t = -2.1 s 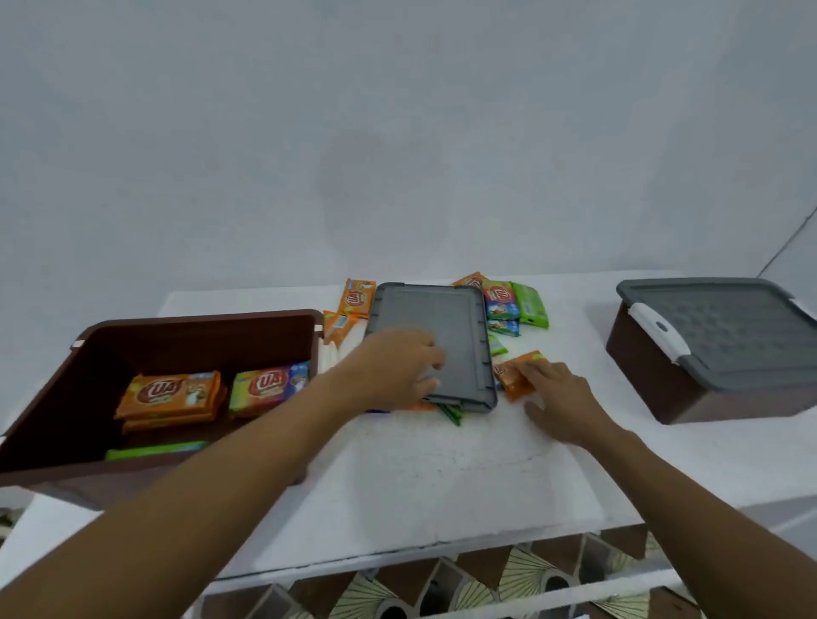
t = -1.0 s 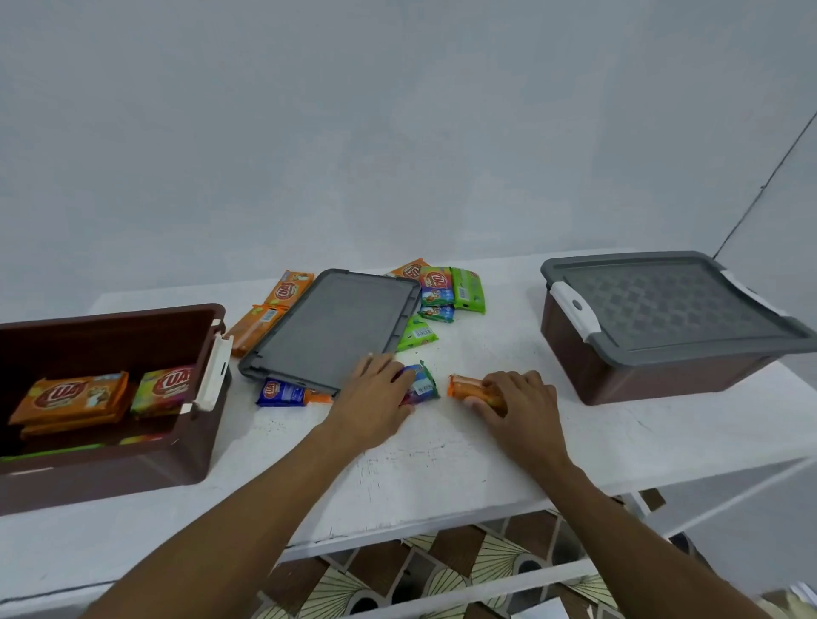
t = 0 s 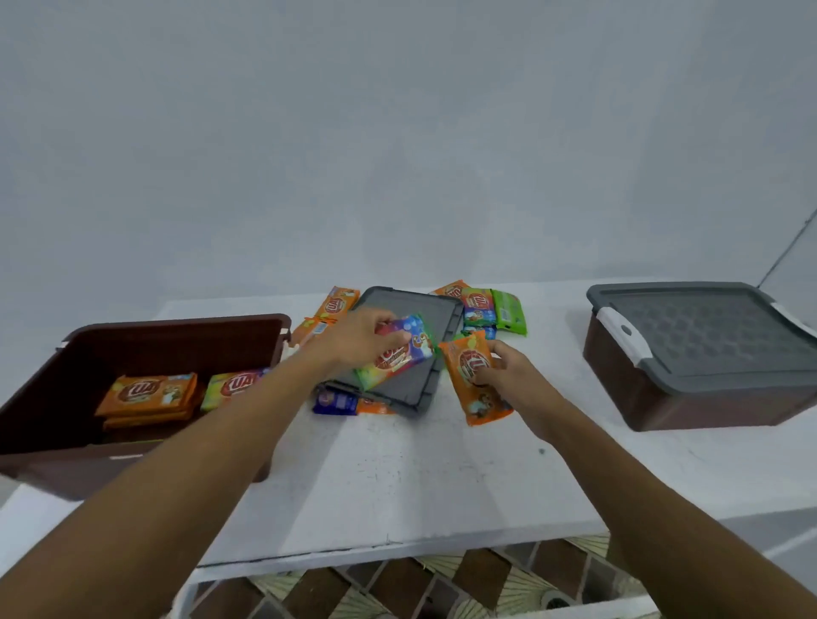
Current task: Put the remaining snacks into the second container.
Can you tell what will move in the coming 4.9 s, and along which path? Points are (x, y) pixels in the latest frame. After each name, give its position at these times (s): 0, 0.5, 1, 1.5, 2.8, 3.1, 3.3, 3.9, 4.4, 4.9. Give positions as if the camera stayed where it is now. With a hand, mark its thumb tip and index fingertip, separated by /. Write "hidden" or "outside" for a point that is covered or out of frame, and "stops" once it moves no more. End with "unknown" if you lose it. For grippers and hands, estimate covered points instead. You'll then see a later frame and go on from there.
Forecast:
grey plastic lid: (393, 342) (393, 342) (393, 342) (393, 342) (486, 422) (499, 426) (514, 445) (495, 447) stops
orange snack packet: (476, 378) (254, 332) (202, 434) (211, 435) stops
rainbow snack packet: (394, 354) (156, 364) (127, 443) (114, 446) stops
orange snack packet: (371, 407) (371, 407) hidden hidden (387, 388) (390, 380) (389, 383) (381, 377) (371, 346) (194, 334)
green snack packet: (450, 350) (450, 350) (450, 350) (450, 350) (450, 350) (450, 350) (450, 350) (438, 354) (438, 341) (308, 315)
left hand: (411, 331)/(403, 336) (167, 352)/(183, 345) (126, 436)/(151, 425) (122, 420)/(143, 411) (389, 388)/(383, 391) (408, 406)/(394, 371) (418, 408)/(392, 371) (387, 351)/(390, 343) (374, 318)/(380, 325) (224, 309)/(221, 311)
right hand: (469, 369)/(471, 347) (247, 317)/(244, 307) (217, 434)/(212, 426) (211, 417)/(217, 414) (455, 407)/(484, 385) (455, 410)/(439, 377) (458, 410)/(454, 376) (449, 367)/(436, 338) (447, 325)/(440, 316) (292, 311)/(293, 300)

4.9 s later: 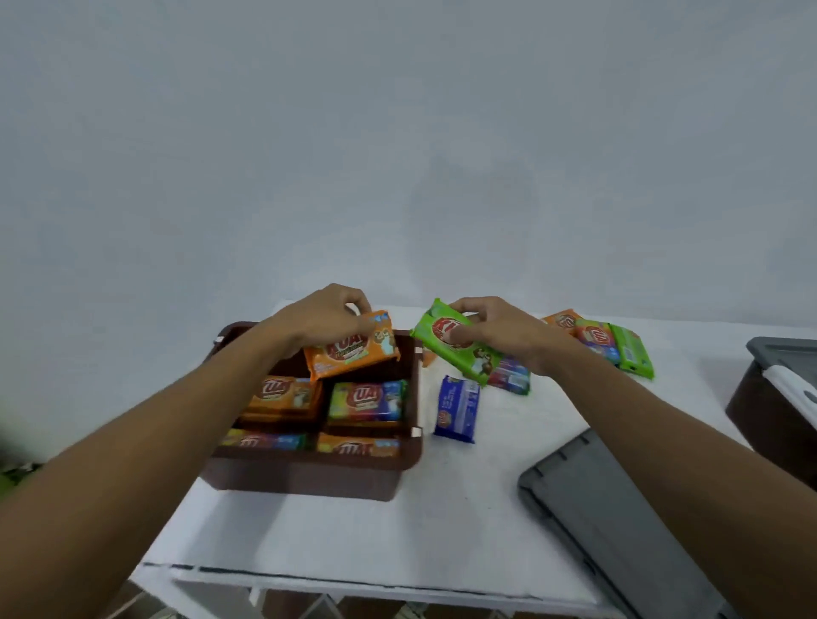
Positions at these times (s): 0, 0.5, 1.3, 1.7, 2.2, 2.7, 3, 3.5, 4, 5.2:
orange snack packet: (351, 347) (272, 394) (275, 387) stops
green snack packet: (456, 340) (356, 390) stops
blue snack packet: (457, 408) (457, 408) (457, 408) (457, 408) (457, 420) (471, 391) (479, 376) (373, 322) (287, 430) (278, 476)
rainbow snack packet: (506, 374) (506, 374) (506, 374) (489, 369) (521, 387) (558, 378) (572, 365) (498, 342) (368, 424) (351, 448)
left hand: (378, 325)/(372, 325) (272, 422)/(288, 363) (295, 387)/(284, 366) (396, 337)/(386, 327) (503, 407)/(477, 385) (496, 375)/(485, 355) (504, 352)/(503, 342) (400, 293)/(392, 307) (282, 419)/(282, 414) (389, 319)/(396, 322)
right hand: (443, 334)/(439, 321) (354, 406)/(345, 357) (350, 401)/(361, 373) (489, 371)/(480, 351) (524, 407)/(533, 368) (565, 358)/(556, 383) (573, 349)/(562, 358) (485, 331)/(485, 327) (342, 409)/(333, 402) (482, 339)/(470, 344)

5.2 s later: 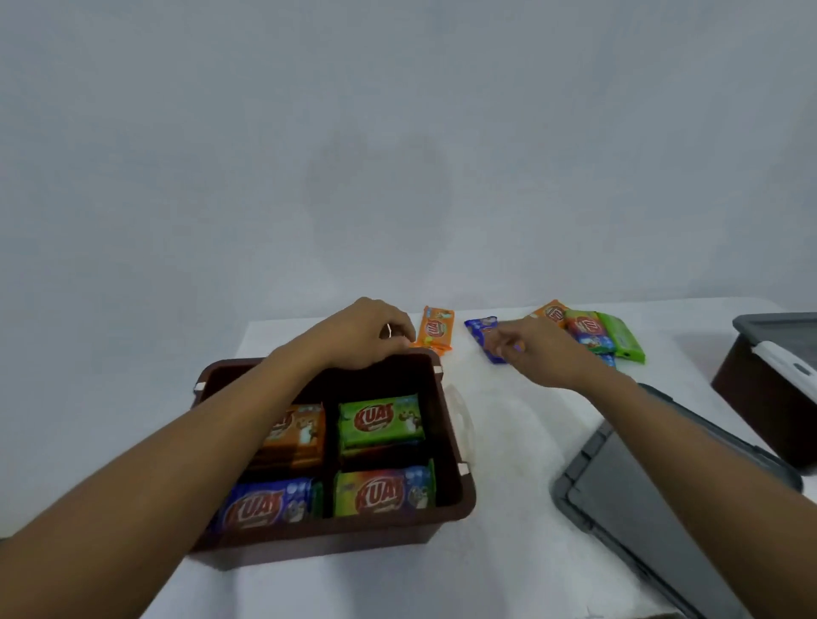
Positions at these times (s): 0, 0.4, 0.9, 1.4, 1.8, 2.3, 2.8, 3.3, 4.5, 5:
blue snack packet: (486, 337) (486, 337) (500, 339) (485, 348) (481, 325) (391, 319) (295, 401) (289, 419) stops
rainbow snack packet: (588, 331) (588, 331) (575, 337) (579, 357) (578, 357) (495, 338) (389, 398) (378, 413) stops
left hand: (408, 339)/(415, 340) (482, 323)/(482, 320) (516, 350)/(516, 329) (516, 350)/(477, 318) (490, 344)/(481, 315) (420, 299)/(406, 308) (286, 434)/(308, 370) (285, 444)/(298, 393) (282, 440)/(296, 387) (370, 377)/(356, 360)
right hand: (504, 347)/(492, 354) (559, 345)/(554, 329) (571, 357)/(580, 334) (575, 375)/(588, 324) (556, 355)/(559, 336) (489, 326)/(471, 311) (386, 389)/(357, 370) (370, 435)/(353, 394) (380, 448)/(338, 408) (425, 371)/(420, 362)

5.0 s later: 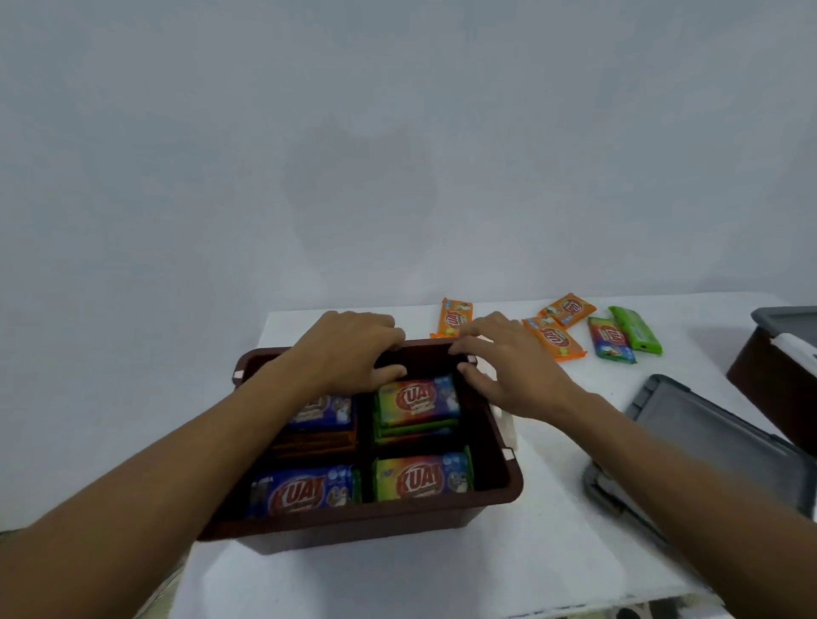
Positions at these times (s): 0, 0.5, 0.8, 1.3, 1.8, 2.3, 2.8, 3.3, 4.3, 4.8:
rainbow snack packet: (610, 340) (610, 340) (610, 340) (617, 333) (603, 300) (503, 294) (327, 428) (312, 475) (301, 482) (299, 486)
green snack packet: (636, 328) (636, 328) (632, 322) (654, 338) (648, 336) (565, 332) (449, 383) (422, 462) (422, 467) (423, 470)
left hand: (409, 366)/(393, 349) (570, 363)/(559, 344) (599, 357)/(587, 342) (646, 351)/(603, 305) (624, 307)/(611, 291) (505, 287)/(501, 269) (332, 416)/(315, 400) (329, 468)/(333, 452) (324, 472)/(328, 462) (332, 461)/(333, 455)
right hand: (462, 360)/(455, 351) (638, 359)/(631, 339) (633, 342)/(622, 327) (681, 328)/(682, 321) (663, 329)/(659, 321) (573, 326)/(573, 311) (436, 380)/(425, 359) (423, 465)/(409, 447) stops

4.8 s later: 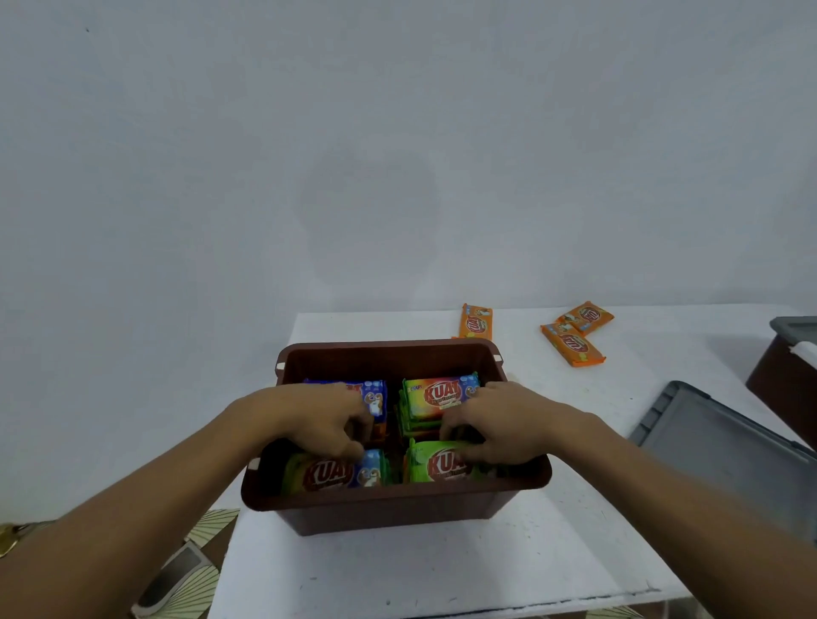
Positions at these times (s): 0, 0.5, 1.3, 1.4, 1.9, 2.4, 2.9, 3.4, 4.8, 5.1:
orange snack packet: (475, 323) (475, 323) (480, 318) (487, 320) (518, 328) (465, 305) (351, 394) (347, 393) (338, 388) (338, 388)
orange snack packet: (572, 343) (572, 343) (555, 360) (559, 365) (588, 373) (550, 342) (446, 384) (437, 388) hidden hidden
left hand: (367, 447)/(366, 443) (469, 333)/(469, 334) (506, 338)/(493, 322) (505, 344)/(492, 337) (512, 347)/(527, 307) (499, 328)/(480, 286) (365, 419)/(370, 371) (367, 417)/(359, 373) (508, 343)/(492, 326) (490, 363)/(482, 330)
right hand: (450, 450)/(438, 433) (536, 359)/(527, 362) (580, 365)/(559, 342) (581, 366)/(564, 343) (590, 382)/(589, 352) (536, 323)/(542, 328) (442, 401)/(434, 355) (432, 409)/(435, 373) (600, 334)/(590, 325) (589, 339)/(582, 310)

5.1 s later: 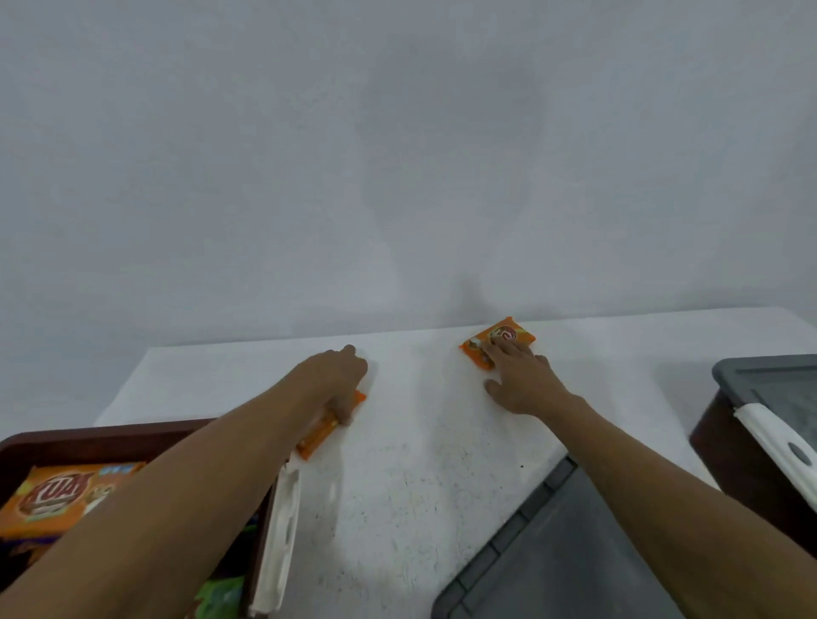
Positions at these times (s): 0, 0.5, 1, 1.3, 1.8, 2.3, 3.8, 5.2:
orange snack packet: (329, 422) (396, 399) (396, 398) (397, 390) (330, 354) (76, 481) outside outside
orange snack packet: (498, 342) (490, 371) (493, 379) (489, 377) (457, 384) (304, 445) (220, 585) (218, 593)
left hand: (345, 419)/(352, 371) (411, 372)/(422, 361) (414, 410)/(414, 354) (400, 417)/(400, 366) (374, 326)/(349, 339) (149, 437)/(151, 430) outside/(80, 588) (75, 544)/(62, 510)
right hand: (485, 379)/(485, 338) (496, 382)/(493, 364) (508, 392)/(496, 348) (468, 387)/(505, 349) (439, 374)/(450, 358) (221, 439)/(241, 413) outside/(140, 571) outside/(115, 593)

